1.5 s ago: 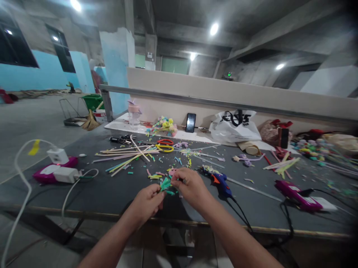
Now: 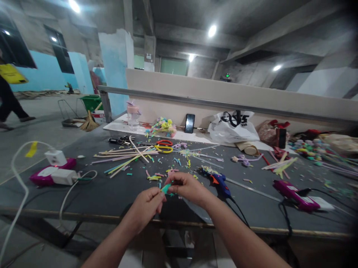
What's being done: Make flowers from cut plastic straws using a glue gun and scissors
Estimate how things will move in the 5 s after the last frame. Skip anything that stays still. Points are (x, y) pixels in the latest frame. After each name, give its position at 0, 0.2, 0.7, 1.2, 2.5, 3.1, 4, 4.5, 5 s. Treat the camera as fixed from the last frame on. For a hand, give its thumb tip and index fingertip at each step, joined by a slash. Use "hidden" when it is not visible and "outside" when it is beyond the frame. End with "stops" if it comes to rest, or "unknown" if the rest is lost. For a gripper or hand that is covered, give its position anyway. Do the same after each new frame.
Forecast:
green stem with green and yellow flower head: (165, 189) (164, 190) (164, 191) (165, 191) (168, 188) (158, 180) stops
blue hot glue gun: (218, 181) (218, 181) (218, 181) (218, 181) (218, 181) (218, 181) (220, 181) (218, 173) (200, 199)
left hand: (165, 192)/(165, 203) (164, 192)/(164, 203) (165, 196)/(165, 194) (163, 195)/(167, 198) (169, 188)/(168, 199) (160, 183)/(163, 185) (161, 188)/(158, 195) (160, 187)/(157, 193) (159, 185)/(156, 191)
right hand: (169, 190)/(166, 187) (168, 189)/(168, 188) (170, 189)/(168, 189) (171, 190)/(167, 189) (172, 187)/(165, 181) (174, 184)/(168, 179) (225, 188)/(229, 190) (220, 186)/(211, 176) (191, 207)/(184, 204)

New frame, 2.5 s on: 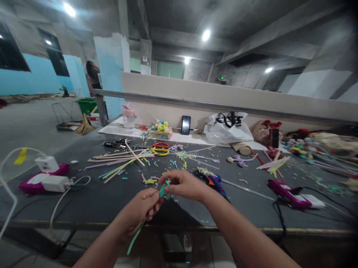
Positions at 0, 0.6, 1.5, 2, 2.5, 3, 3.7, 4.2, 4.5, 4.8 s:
green stem with green and yellow flower head: (162, 191) (153, 184) (154, 184) (154, 184) (153, 182) stops
blue hot glue gun: (213, 182) (213, 182) (215, 182) (212, 175) (193, 201) (181, 201) (183, 200) (203, 195) (227, 190) (223, 185)
left hand: (164, 191)/(162, 202) (155, 186)/(158, 188) (156, 191)/(153, 198) (154, 190)/(151, 197) (154, 189)/(151, 194) (154, 188)/(151, 193) (153, 187)/(151, 195) (154, 188)/(151, 194) (154, 189)/(152, 196) (153, 189)/(149, 196)
right hand: (166, 190)/(160, 184) (169, 187)/(164, 182) (220, 189)/(224, 190) (214, 187)/(206, 177) (185, 210)/(179, 206) (177, 211)/(174, 203) (178, 211)/(179, 198) (198, 199)/(195, 194) (225, 183)/(216, 186) (222, 175)/(223, 185)

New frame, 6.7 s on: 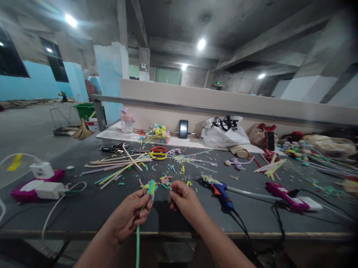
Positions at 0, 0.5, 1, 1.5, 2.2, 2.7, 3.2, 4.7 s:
green stem with green and yellow flower head: (152, 188) (150, 191) (157, 193) (156, 192) (157, 194) (158, 194) (161, 196) (160, 199)
short green straw piece: (169, 189) (160, 190) (164, 187) (165, 189) (165, 189) (165, 190) (172, 187) (161, 196)
left hand: (152, 196)/(149, 200) (150, 198)/(149, 201) (153, 196)/(154, 191) (154, 193)/(153, 195) (158, 197)/(155, 194) (159, 195)/(153, 197) (161, 201)/(155, 201) (162, 202)/(156, 208)
right hand: (169, 191)/(170, 192) (157, 193)/(157, 187) (158, 191)/(159, 192) (160, 194)/(158, 183) (159, 191)/(160, 192) (160, 193)/(162, 194) (169, 188)/(175, 189) (168, 198)/(166, 200)

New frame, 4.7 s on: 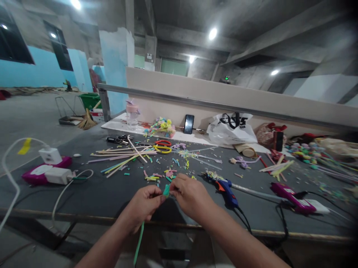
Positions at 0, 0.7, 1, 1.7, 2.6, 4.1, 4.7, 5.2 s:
green stem with green and yellow flower head: (166, 191) (167, 191) (167, 192) (160, 182) (176, 205) (172, 205) (171, 195) (155, 175)
left hand: (168, 195)/(162, 200) (166, 193)/(160, 201) (167, 194)/(159, 202) (159, 187)/(158, 194) (173, 212)/(170, 218) (174, 201)/(171, 209) (169, 199)/(166, 208) (157, 181)/(156, 191)
right hand: (174, 191)/(171, 193) (173, 192)/(174, 190) (173, 193)/(170, 182) (179, 184)/(176, 180) (180, 210)/(176, 198) (177, 203)/(175, 201) (181, 187)/(175, 177) (234, 192)/(233, 187)

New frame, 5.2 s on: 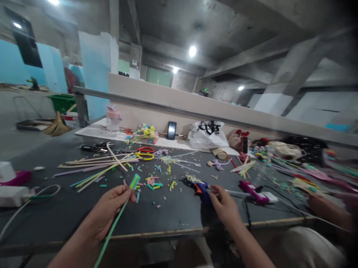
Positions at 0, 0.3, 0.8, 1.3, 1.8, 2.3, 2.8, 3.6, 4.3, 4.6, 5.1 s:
green stem with green and yellow flower head: (134, 182) (135, 184) (132, 182) (137, 185) (137, 185) (138, 186) (139, 187) (137, 185) (123, 179) (122, 179) (127, 180)
blue hot glue gun: (201, 189) (200, 186) (200, 190) (167, 209) (161, 206) (161, 205) (162, 207) (192, 192) (201, 188) stops
left hand: (136, 188)/(135, 199) (134, 191)/(132, 202) (132, 188)/(131, 200) (136, 189)/(134, 202) (135, 191)/(133, 203) (134, 192)/(133, 203) (135, 194)/(135, 200) (133, 192)/(132, 205) (123, 188)/(125, 191) (123, 187)/(125, 191) (128, 187)/(128, 192)
right hand: (209, 192)/(208, 188) (200, 189)/(204, 194) (205, 197)/(196, 190) (166, 225)/(163, 223) (161, 221)/(160, 209) (162, 220)/(159, 217) (166, 222)/(165, 205) (193, 193)/(191, 188) (203, 183)/(201, 191) (188, 179)/(189, 183) (152, 187)/(150, 187)

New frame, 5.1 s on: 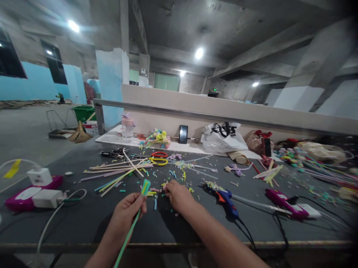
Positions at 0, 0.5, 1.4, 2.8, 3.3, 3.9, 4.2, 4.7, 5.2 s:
green stem with green and yellow flower head: (145, 188) (159, 194) (168, 205) (168, 207) (170, 209) (173, 210) (174, 213) (171, 217) (165, 224)
short green straw piece: (165, 194) (183, 184) (175, 207) (171, 203) hidden hidden hidden hidden hidden
left hand: (147, 195)/(147, 201) (159, 201)/(157, 210) (168, 211)/(163, 224) (169, 215)/(165, 220) (171, 217)/(167, 224) (171, 217)/(165, 228) (174, 215)/(168, 227) (172, 218)/(166, 226) (167, 221)/(163, 222)
right hand: (169, 196)/(166, 195) (179, 184)/(181, 184) (177, 202)/(176, 201) (173, 202)/(173, 200) (175, 204)/(176, 202) (175, 211)/(174, 198) (175, 214)/(175, 207) (173, 217)/(173, 213) (173, 226)/(168, 228)

